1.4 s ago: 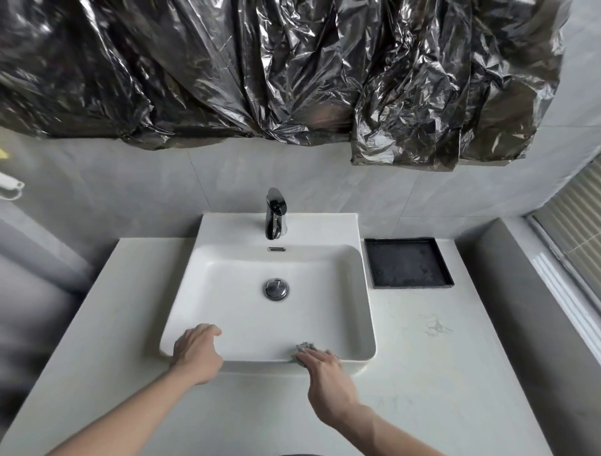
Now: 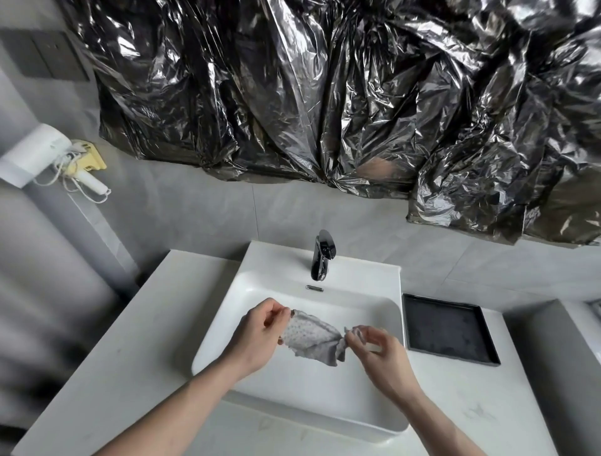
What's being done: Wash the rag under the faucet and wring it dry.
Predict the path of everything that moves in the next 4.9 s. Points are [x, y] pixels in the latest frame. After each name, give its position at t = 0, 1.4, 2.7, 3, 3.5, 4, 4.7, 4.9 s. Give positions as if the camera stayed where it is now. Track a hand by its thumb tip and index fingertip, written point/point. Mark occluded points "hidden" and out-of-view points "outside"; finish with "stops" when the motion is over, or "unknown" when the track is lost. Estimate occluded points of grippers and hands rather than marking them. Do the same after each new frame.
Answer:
gray rag: [316, 338] [307, 327] [320, 302] [313, 302] [308, 297] [319, 299] [318, 297] [313, 301]
left hand: [286, 309]/[282, 324] [294, 289]/[293, 291] [312, 303]/[311, 284] [304, 291]/[301, 296] [289, 308]/[294, 291] [315, 285]/[312, 295] [322, 293]/[317, 290] [313, 291]/[311, 296]
right hand: [348, 333]/[352, 352] [331, 255]/[325, 258] [318, 292]/[316, 298] [320, 306]/[322, 305] [317, 288]/[319, 300] [328, 316]/[326, 296] [319, 293]/[321, 303] [317, 291]/[318, 297]

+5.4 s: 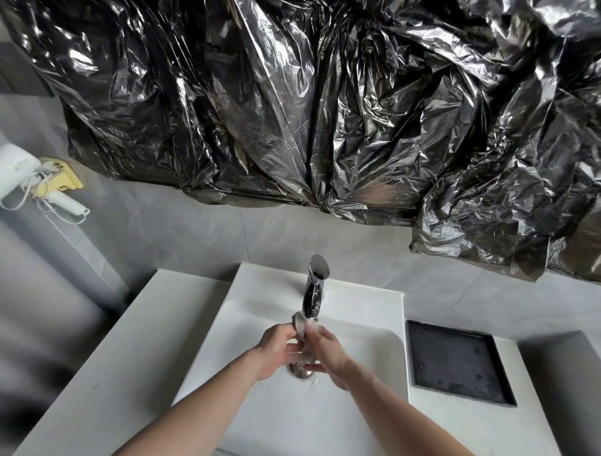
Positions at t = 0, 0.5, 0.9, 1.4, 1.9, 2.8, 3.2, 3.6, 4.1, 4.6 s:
gray rag: [302, 336] [309, 337] [308, 334] [313, 338] [303, 335] [304, 350] [304, 350] [314, 348] [308, 340] [307, 340]
left hand: [300, 334]/[316, 337] [310, 322]/[309, 330] [302, 314]/[300, 340] [309, 339]/[305, 323] [309, 318]/[303, 333] [301, 339]/[299, 336] [303, 323]/[296, 339] [310, 340]/[313, 326] [307, 318]/[303, 335] [292, 330]/[294, 326]
right hand: [306, 324]/[297, 337] [317, 319]/[308, 342] [315, 320]/[310, 345] [322, 322]/[316, 342] [311, 324]/[311, 328] [305, 329]/[308, 352] [305, 324]/[300, 349] [321, 324]/[311, 351] [316, 321]/[310, 341] [319, 327]/[307, 346]

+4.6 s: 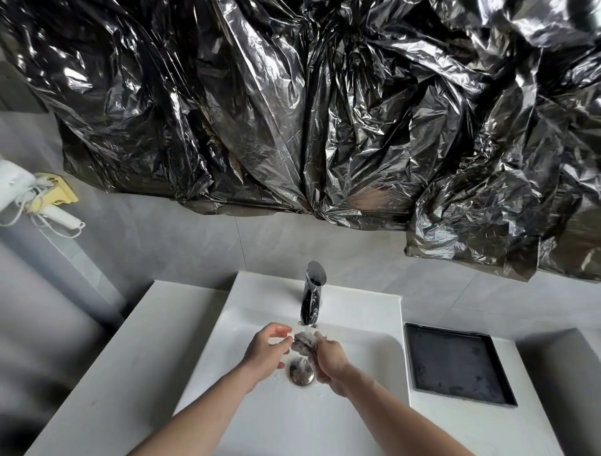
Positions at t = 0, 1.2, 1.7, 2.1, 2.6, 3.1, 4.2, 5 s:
gray rag: [306, 347] [312, 343] [311, 338] [305, 345] [308, 343] [336, 378] [320, 380] [316, 391]
left hand: [290, 338]/[292, 333] [284, 308]/[289, 309] [300, 304]/[323, 275] [296, 310]/[323, 274] [296, 315]/[324, 276] [296, 362]/[333, 323] [309, 389]/[305, 388] [306, 379]/[313, 372]
right hand: [317, 334]/[306, 353] [305, 345]/[307, 355] [302, 346]/[307, 349] [299, 355]/[304, 352] [308, 355]/[305, 352] [328, 400]/[332, 390] [339, 385]/[327, 382] [312, 429]/[320, 415]

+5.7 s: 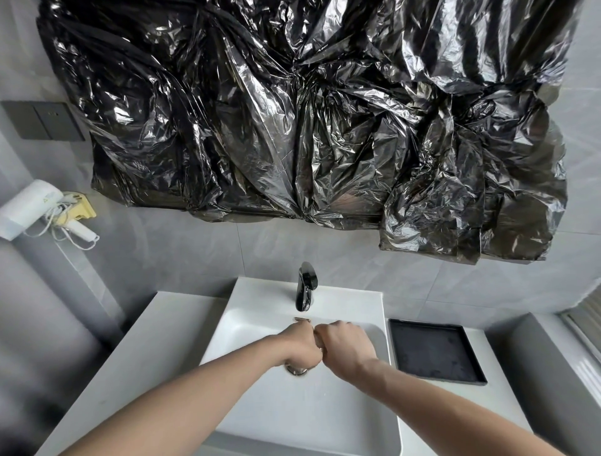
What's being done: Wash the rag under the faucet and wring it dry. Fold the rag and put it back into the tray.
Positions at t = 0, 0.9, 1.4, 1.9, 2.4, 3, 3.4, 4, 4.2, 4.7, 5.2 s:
gray rag: [318, 341] [317, 353] [316, 367] [315, 393] [319, 409] outside outside outside outside outside outside
left hand: [306, 355]/[307, 349] [304, 361]/[302, 366] [321, 380]/[310, 375] [285, 389]/[299, 391] [308, 427]/[310, 387] outside outside outside outside outside outside
right hand: [332, 346]/[323, 349] [337, 361]/[332, 367] [325, 373]/[323, 359] [332, 382]/[334, 407] [340, 401]/[341, 409] outside outside outside outside outside outside

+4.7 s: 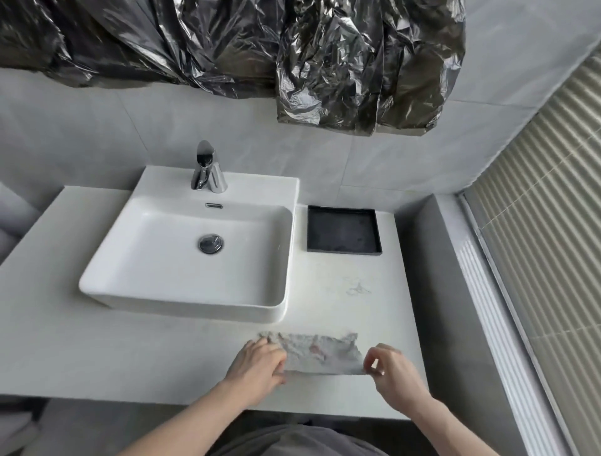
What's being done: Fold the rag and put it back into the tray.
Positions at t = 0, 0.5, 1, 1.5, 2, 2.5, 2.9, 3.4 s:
gray rag: [316, 354] [315, 362] [314, 364] [300, 360] [289, 360] [304, 340] [346, 290] [345, 252]
left hand: [288, 378]/[277, 370] [275, 354]/[278, 352] [266, 386]/[289, 363] [266, 378]/[285, 367] [256, 379]/[263, 359] [274, 361]/[279, 341] [332, 282]/[328, 277] [333, 247]/[327, 241]
right hand: [380, 373]/[369, 376] [370, 367]/[362, 367] [354, 368]/[363, 348] [328, 351]/[330, 354] [311, 362]/[323, 342] [317, 339]/[321, 342] [355, 275]/[351, 279] [360, 246]/[359, 244]

